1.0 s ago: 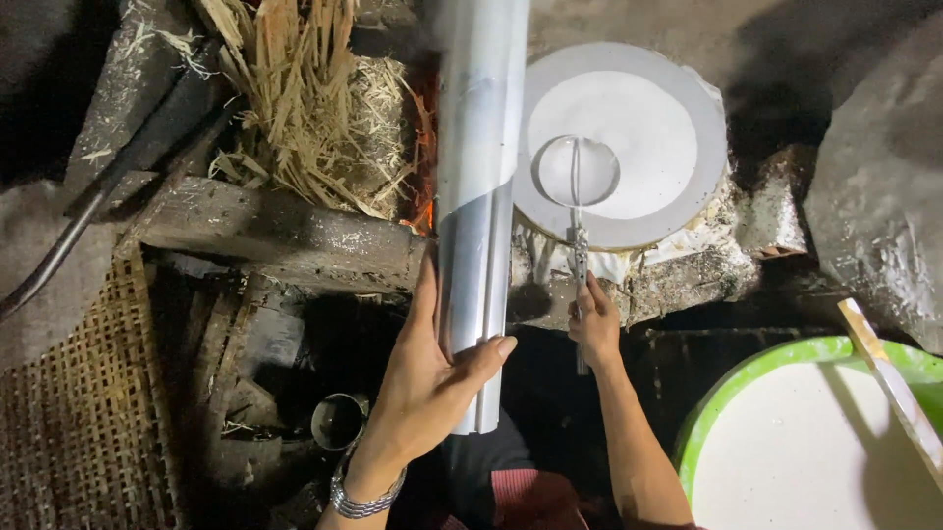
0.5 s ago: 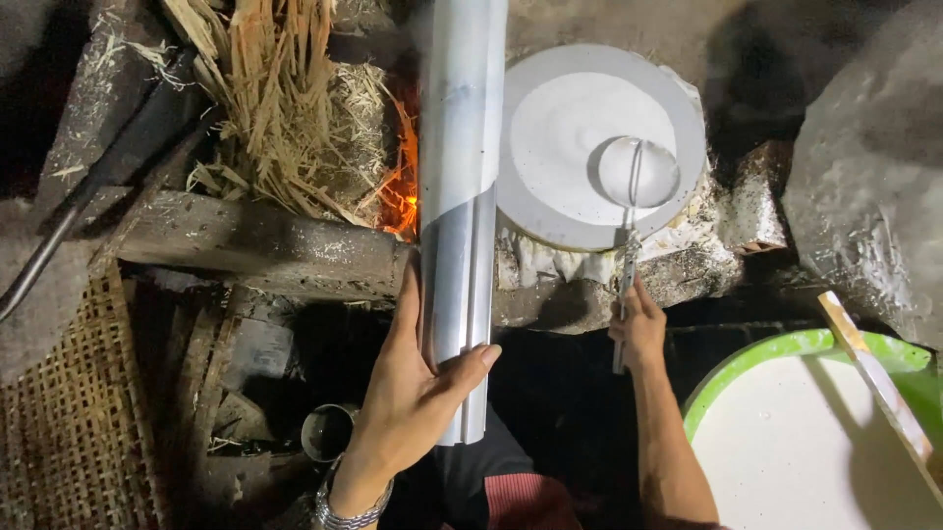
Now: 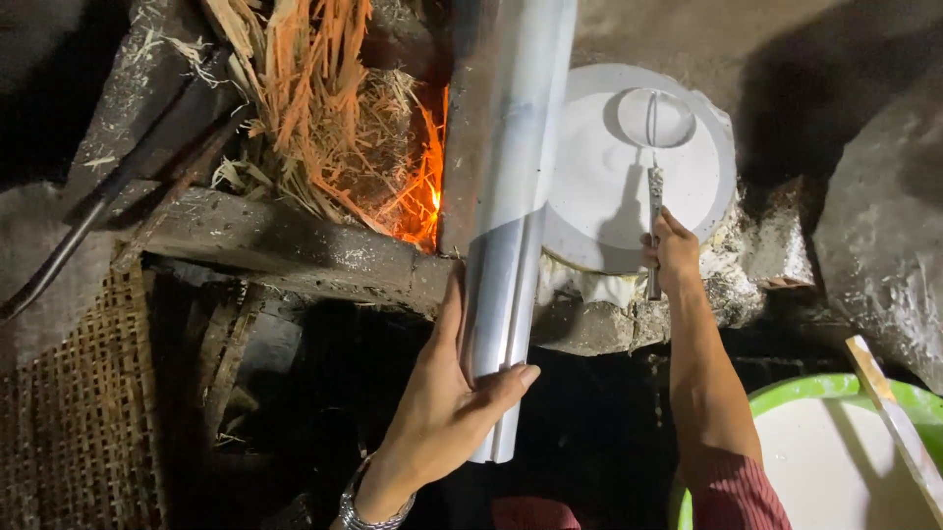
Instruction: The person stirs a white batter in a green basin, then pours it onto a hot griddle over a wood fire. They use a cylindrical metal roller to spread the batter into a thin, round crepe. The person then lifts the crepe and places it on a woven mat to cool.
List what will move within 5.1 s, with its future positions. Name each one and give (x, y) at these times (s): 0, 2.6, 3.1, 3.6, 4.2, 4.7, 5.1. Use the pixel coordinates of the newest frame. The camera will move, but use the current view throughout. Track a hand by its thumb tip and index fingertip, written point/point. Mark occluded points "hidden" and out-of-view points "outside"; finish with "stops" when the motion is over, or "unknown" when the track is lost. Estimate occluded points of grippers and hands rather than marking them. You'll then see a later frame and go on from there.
long metal cylinder roller: (513, 213) (475, 257) (264, 354) outside outside outside outside
wide shallow metal ladle: (654, 147) outside hidden hidden hidden hidden hidden
domed metal pot lid: (891, 236) hidden (629, 170) (534, 260) (534, 260) (534, 260) hidden
thin round white crepe: (525, 110) (483, 126) (253, 233) outside outside outside outside
left hand: (532, 372)/(453, 259) (482, 460)/(414, 304) unknown

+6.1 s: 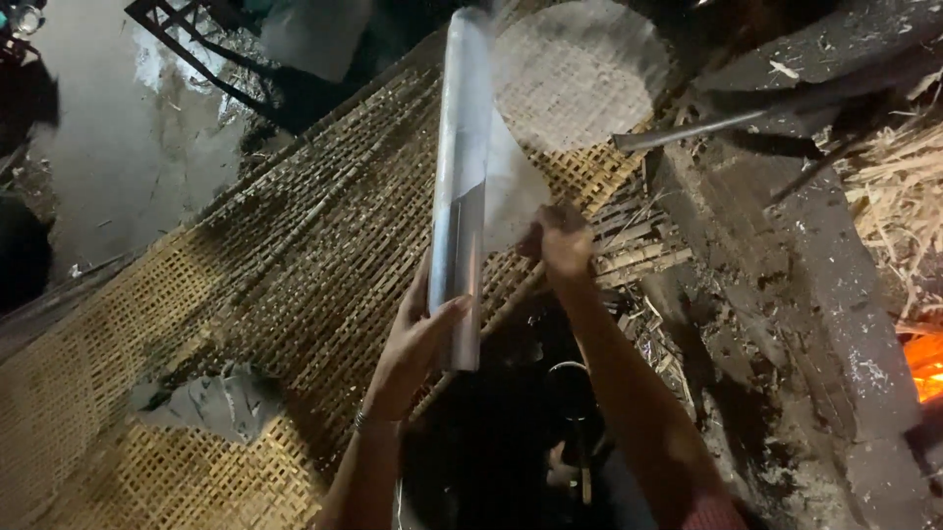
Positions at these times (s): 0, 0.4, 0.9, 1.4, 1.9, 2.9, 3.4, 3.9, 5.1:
long metal cylinder roller: (461, 188) (445, 237) (441, 238) (370, 224) (350, 256) (389, 311) (451, 359) (417, 294) (508, 206)
thin round white crepe: (494, 159) (488, 199) (459, 202) (443, 106) stops
long woven bamboo mat: (361, 309) (361, 309) (361, 309) (361, 309) (361, 309) (361, 309) (313, 355) (271, 345) (388, 279)
dark grey rag: (211, 403) (211, 403) (211, 403) (211, 403) (211, 403) (211, 403) (211, 403) (211, 403) (344, 252)
left hand: (469, 298)/(432, 241) (472, 320)/(433, 291) (453, 326)/(430, 312) (406, 346)/(362, 337) (355, 336)/(358, 336) (410, 450)/(429, 417) (338, 477)/(319, 463) (368, 356)/(356, 326) (367, 234)/(329, 251)
right hand: (529, 215)/(537, 216) (535, 250)/(550, 242) (460, 304)/(454, 284) (367, 324)/(345, 302) (484, 361)/(487, 333) (418, 419)/(447, 381) (483, 502)/(511, 419) (460, 455)/(494, 379) (496, 267)/(550, 228)

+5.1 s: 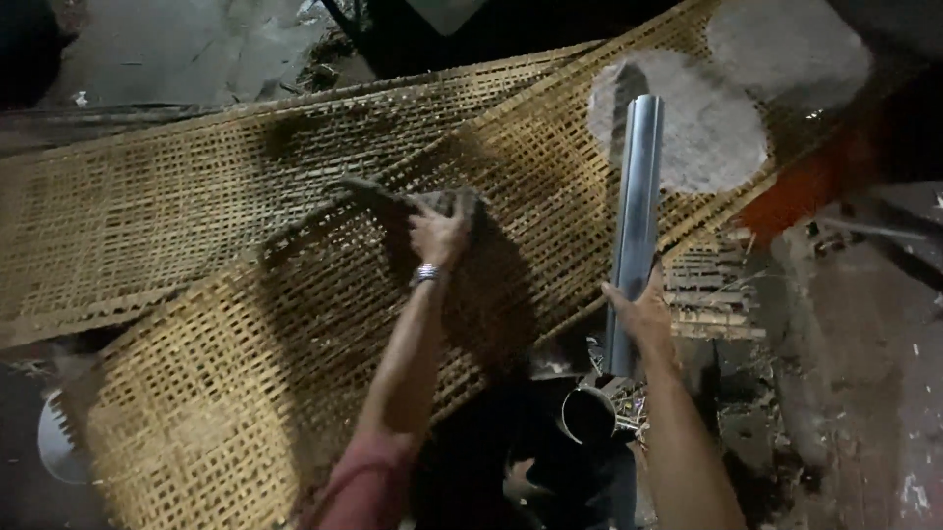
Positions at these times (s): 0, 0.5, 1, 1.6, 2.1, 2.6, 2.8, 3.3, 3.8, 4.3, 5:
long metal cylinder roller: (635, 233) (640, 217) (645, 217) (646, 212) (642, 215) (647, 221) (658, 220) (649, 226) (666, 215) (658, 215) (626, 399)
dark grey rag: (427, 206) (557, 149) (353, 220) (477, 234) (374, 329) (527, 263) (581, 212) (480, 138) (580, 207) (256, 314) (417, 307)
left hand: (466, 199)/(415, 199) (572, 192)/(578, 172) (394, 263)/(379, 231) (511, 291)/(498, 263) (413, 377)/(401, 361) (556, 313)/(549, 279) (603, 260)/(606, 221) (536, 154)/(529, 151) (573, 259)/(585, 241) (283, 353)/(264, 306) (436, 371)/(427, 359)
right hand: (603, 284)/(661, 268) (610, 276)/(670, 259) (614, 272)/(674, 256) (611, 270)/(669, 251) (612, 268)/(666, 255) (614, 269)/(667, 258) (612, 273)/(672, 267) (613, 295)/(663, 281) (632, 278)/(694, 265) (623, 272)/(688, 258) (598, 466)/(659, 425)

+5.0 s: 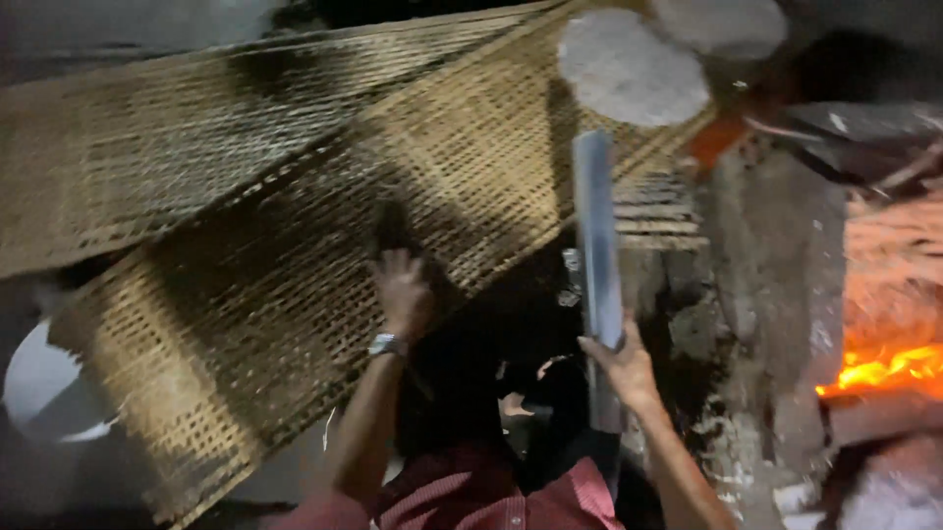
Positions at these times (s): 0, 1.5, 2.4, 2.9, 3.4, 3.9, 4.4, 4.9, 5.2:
long metal cylinder roller: (598, 280) (401, 203) (394, 213) (394, 213) (394, 213) hidden hidden hidden hidden
long woven bamboo mat: (413, 221) (413, 221) (507, 194) (514, 178) (624, 169) (624, 169) hidden hidden hidden
dark grey rag: (401, 247) (255, 245) (255, 245) (255, 245) (255, 245) hidden hidden hidden hidden
left hand: (427, 293)/(418, 283) (465, 271)/(435, 235) (515, 262)/(507, 247) (536, 208)/(524, 219) (507, 211)/(502, 207) (733, 445)/(715, 438) outside outside outside
right hand: (578, 336)/(624, 307) (486, 310)/(512, 270) (672, 426)/(658, 433) (684, 398)/(669, 403) (768, 473)/(750, 472) outside outside outside outside

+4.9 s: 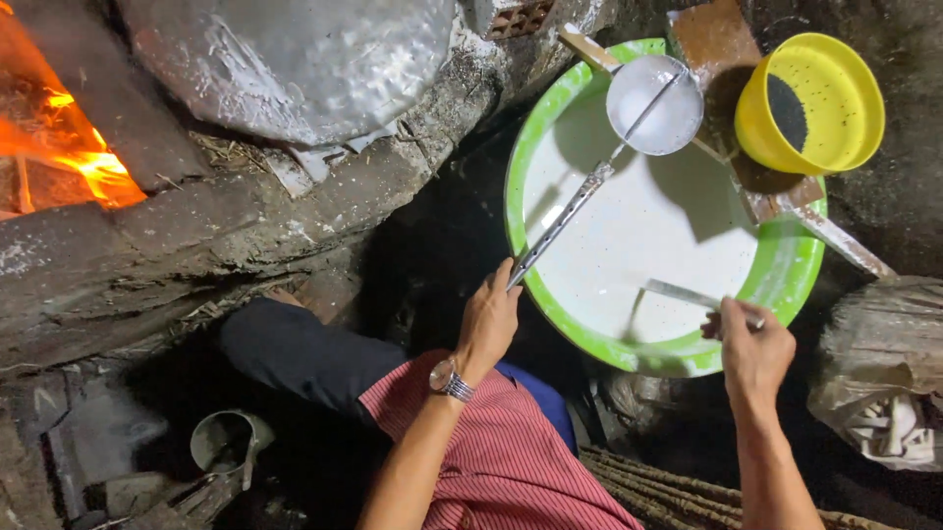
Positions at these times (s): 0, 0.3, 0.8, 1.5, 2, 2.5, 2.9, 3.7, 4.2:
wide shallow metal ladle: (629, 138) (628, 141) (630, 141) (627, 141) (626, 141) (626, 145) (627, 147) (611, 131) (610, 131)
small long-handled metal ladle: (685, 296) (665, 294) (739, 271) (661, 264) (642, 291) (754, 203) (792, 135) (696, 216) (729, 332)
left hand: (519, 291)/(513, 262) (516, 295)/(511, 265) (524, 267)/(497, 252) (531, 263)/(504, 258) (528, 264)/(509, 266) (530, 266)/(520, 285) (530, 265)/(523, 281) (516, 259)/(513, 241) (514, 270)/(513, 233)
right hand: (723, 305)/(719, 310) (672, 305)/(668, 294) (717, 332)/(720, 308) (685, 302)/(682, 287) (718, 300)/(700, 294) (886, 191)/(851, 182) (922, 135)/(890, 132) (734, 252)/(729, 242) (762, 335)/(749, 329)

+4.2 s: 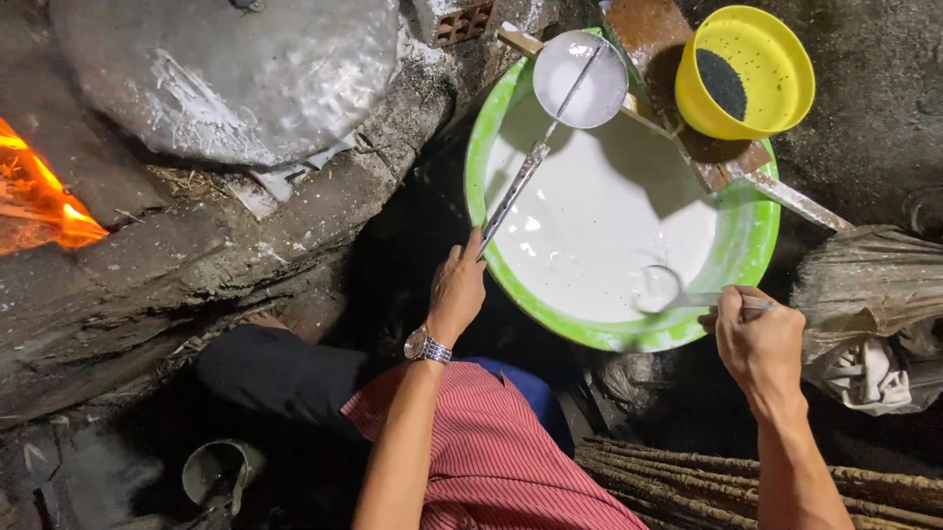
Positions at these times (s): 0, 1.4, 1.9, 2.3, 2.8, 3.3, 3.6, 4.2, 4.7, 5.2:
wide shallow metal ladle: (557, 118) (556, 120) (559, 119) (560, 122) (559, 125) (557, 120) (562, 116) (560, 119) (562, 105) (524, 83)
small long-handled metal ladle: (693, 297) (575, 234) (670, 182) (686, 81) (680, 44) (669, 231) (628, 315) (612, 336) (612, 336) hidden
left hand: (482, 264)/(478, 228) (471, 275)/(481, 233) (464, 278)/(480, 232) (466, 276)/(481, 231) (467, 279)/(477, 232) (481, 273)/(464, 233) (480, 273)/(460, 233) (479, 272)/(468, 242) (484, 259)/(474, 233) (383, 234)/(371, 210)
right hand: (725, 297)/(714, 294) (635, 230)/(623, 227) (781, 148)/(756, 145) (776, 59)/(764, 53) (700, 138)/(701, 106) (673, 311)/(674, 284) (631, 333)/(633, 316) (731, 97)/(736, 103) (686, 43)/(684, 37) outside

